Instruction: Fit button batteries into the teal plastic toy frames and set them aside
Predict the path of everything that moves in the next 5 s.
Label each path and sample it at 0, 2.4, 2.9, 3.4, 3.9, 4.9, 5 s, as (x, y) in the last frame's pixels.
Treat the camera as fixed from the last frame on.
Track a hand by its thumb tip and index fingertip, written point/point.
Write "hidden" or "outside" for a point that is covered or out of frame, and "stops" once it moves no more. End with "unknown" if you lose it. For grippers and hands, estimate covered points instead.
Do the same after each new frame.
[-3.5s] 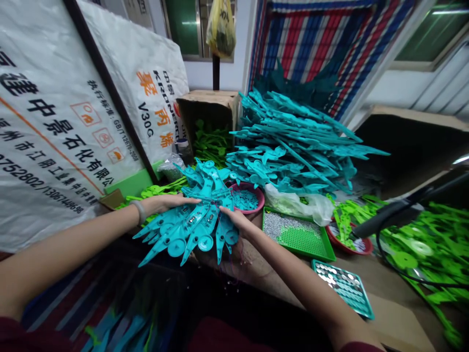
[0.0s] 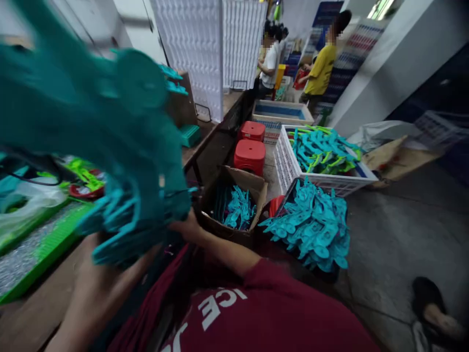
bunch of teal toy frames: (121, 161) (221, 197) (219, 202) (215, 199) (210, 196) hidden hidden
right hand: (161, 226)/(164, 209) (220, 192)/(223, 191) (214, 199)/(217, 198) unknown

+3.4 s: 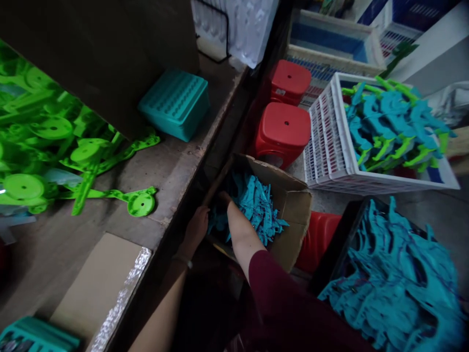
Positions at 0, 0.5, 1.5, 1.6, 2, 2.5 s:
left hand: (206, 213)/(212, 209) (227, 248)/(229, 242) unknown

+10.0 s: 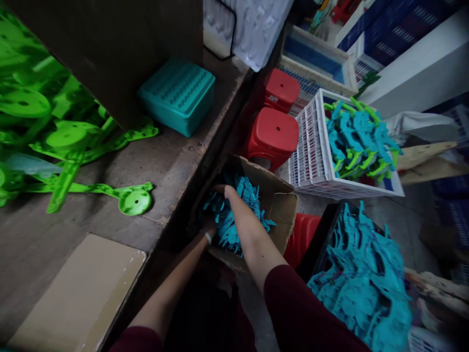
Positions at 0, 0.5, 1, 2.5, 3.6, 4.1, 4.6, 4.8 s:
open cardboard box: (245, 213) (245, 213) (243, 211) (245, 220) hidden hidden (245, 235) (245, 235)

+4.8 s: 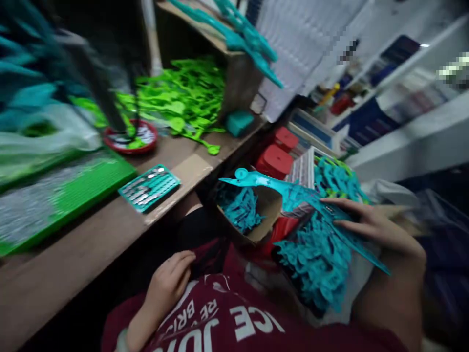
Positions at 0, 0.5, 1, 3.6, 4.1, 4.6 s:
teal plastic toy frame: (300, 198) (253, 186) (236, 187) hidden hidden hidden
black tray of teal toy frames: (317, 262) (317, 262) (317, 262) (293, 218) (251, 195) (249, 198)
left hand: (186, 265)/(195, 258) (210, 246)/(219, 244) (203, 238)/(210, 235) (231, 253)/(235, 254) unknown
right hand: (337, 218)/(323, 201) (258, 184)/(259, 182) (230, 176)/(233, 175) (294, 249)/(289, 247) (272, 220)/(270, 219) (272, 224)/(270, 225)

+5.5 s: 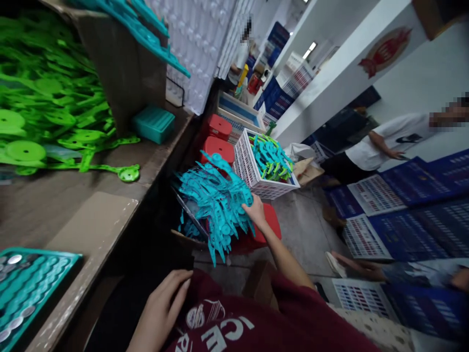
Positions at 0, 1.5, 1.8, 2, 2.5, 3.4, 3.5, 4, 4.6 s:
teal toy frame with wires: (233, 184) hidden hidden outside hidden hidden hidden hidden hidden
left hand: (189, 286)/(195, 278) outside outside outside outside outside outside outside outside
right hand: (245, 204)/(246, 195) (29, 261)/(25, 267) (32, 264)/(31, 268) (21, 271)/(26, 273) outside unknown

